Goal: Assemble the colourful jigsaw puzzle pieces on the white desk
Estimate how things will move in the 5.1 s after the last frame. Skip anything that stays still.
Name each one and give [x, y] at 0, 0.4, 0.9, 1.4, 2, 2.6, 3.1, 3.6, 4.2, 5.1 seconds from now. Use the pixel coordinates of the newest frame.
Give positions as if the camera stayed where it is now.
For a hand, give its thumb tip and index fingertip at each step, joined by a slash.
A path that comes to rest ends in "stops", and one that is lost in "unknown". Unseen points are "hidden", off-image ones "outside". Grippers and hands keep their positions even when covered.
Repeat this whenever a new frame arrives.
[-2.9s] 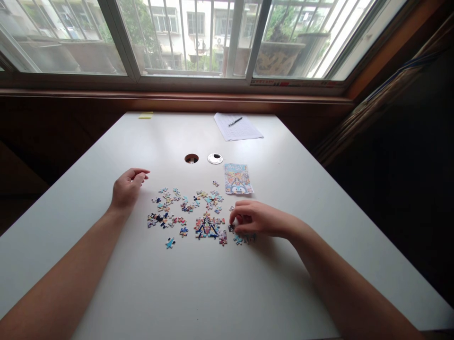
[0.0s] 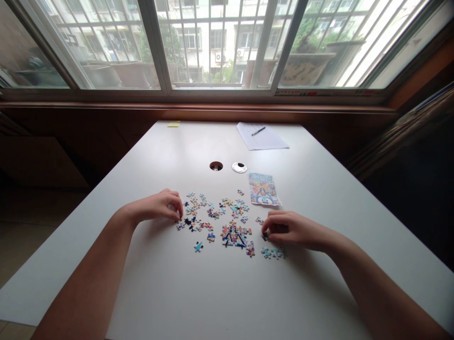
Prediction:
left hand: [181, 220]/[182, 219] [179, 219]/[180, 217] [178, 206]/[181, 202] [181, 205]/[182, 205] [183, 202]/[183, 200] [189, 201]/[195, 197] [189, 202]/[191, 200] [189, 199]/[193, 196] [191, 202]/[193, 201] [186, 205]/[188, 200]

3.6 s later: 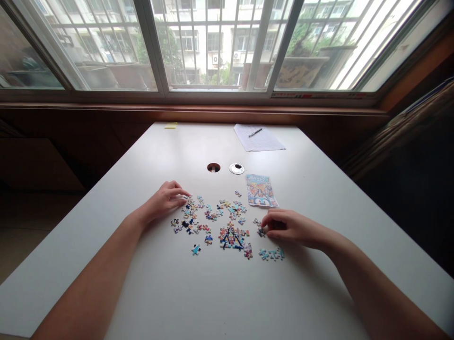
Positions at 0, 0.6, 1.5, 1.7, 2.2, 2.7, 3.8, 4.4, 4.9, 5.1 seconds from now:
multicoloured jigsaw piece: [191, 203] [191, 203] [191, 203] [189, 203] [188, 203] [186, 203] [184, 205] [209, 209] [235, 229] [236, 230]
left hand: [187, 201]/[190, 198] [189, 205]/[190, 203] [183, 207]/[186, 202] [185, 209]/[188, 203] [186, 207]/[188, 203] [187, 207]/[187, 203] [185, 205]/[182, 204] [208, 208]/[206, 202] [235, 229]/[231, 222] [237, 231]/[233, 224]
right hand: [269, 235]/[264, 231] [268, 235]/[264, 232] [268, 234]/[264, 232] [268, 235]/[264, 232] [269, 235]/[263, 232] [268, 234]/[263, 232] [268, 234]/[262, 231] [262, 223]/[260, 225] [242, 235]/[237, 229] [243, 234]/[237, 231]

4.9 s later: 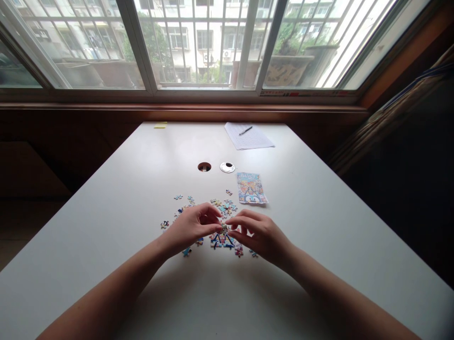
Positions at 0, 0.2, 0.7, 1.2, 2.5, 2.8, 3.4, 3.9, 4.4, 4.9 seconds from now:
multicoloured jigsaw piece: [224, 229] [225, 230] [239, 231] [238, 233] [237, 232] [237, 233] [236, 232] [237, 232] [237, 231] [234, 227]
left hand: [224, 229]/[221, 221] [226, 230]/[222, 223] [215, 227]/[218, 229] [217, 243]/[227, 242] stops
right hand: [232, 234]/[227, 228] [233, 233]/[227, 230] [245, 232]/[243, 232] [245, 240]/[242, 237] [245, 239]/[241, 237] [244, 239]/[241, 237] [248, 234]/[243, 232] [245, 237]/[242, 235] [244, 237]/[242, 235] [258, 218]/[256, 217]

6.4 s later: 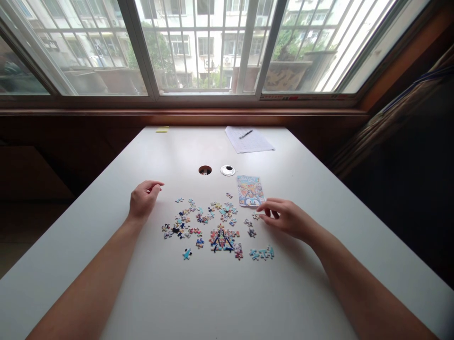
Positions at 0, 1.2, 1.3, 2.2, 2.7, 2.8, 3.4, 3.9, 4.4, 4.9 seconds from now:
left hand: [157, 186]/[163, 186] [161, 187]/[166, 187] [161, 187]/[166, 187] [161, 187]/[167, 187] [161, 187]/[166, 187] [161, 187]/[166, 187] [163, 188]/[168, 188] [163, 188]/[169, 189] [184, 199]/[188, 197] [208, 216]/[214, 208]
right hand: [263, 216]/[258, 215] [246, 225]/[235, 222] [253, 216]/[242, 213] [250, 219]/[240, 214] [236, 218]/[226, 210] [233, 215]/[225, 208] [235, 212]/[225, 209] [235, 210]/[225, 208] [237, 209]/[228, 205] [238, 201]/[232, 198]

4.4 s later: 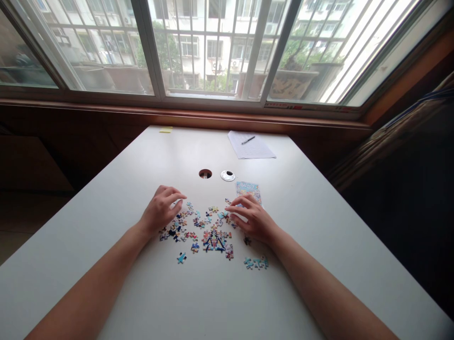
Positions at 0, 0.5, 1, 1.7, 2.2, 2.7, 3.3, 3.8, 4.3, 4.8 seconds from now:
left hand: [182, 201]/[187, 200] [205, 221]/[212, 213] [203, 220]/[209, 213] [201, 219]/[209, 214] [201, 219]/[209, 216] [202, 219]/[209, 216] [201, 219]/[209, 215] [202, 220]/[209, 213] [197, 214]/[203, 210] [191, 209]/[198, 207]
right hand: [234, 215]/[226, 211] [236, 207]/[230, 204] [236, 208]/[231, 206] [236, 210]/[232, 210] [247, 202]/[239, 202] stops

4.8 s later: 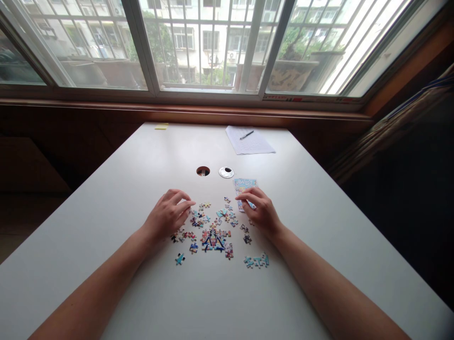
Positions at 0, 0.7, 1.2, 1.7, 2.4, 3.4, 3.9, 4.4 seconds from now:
left hand: [188, 208]/[196, 205] [166, 193]/[170, 194] [176, 201]/[178, 202] [197, 221]/[201, 217] [194, 223]/[198, 221] stops

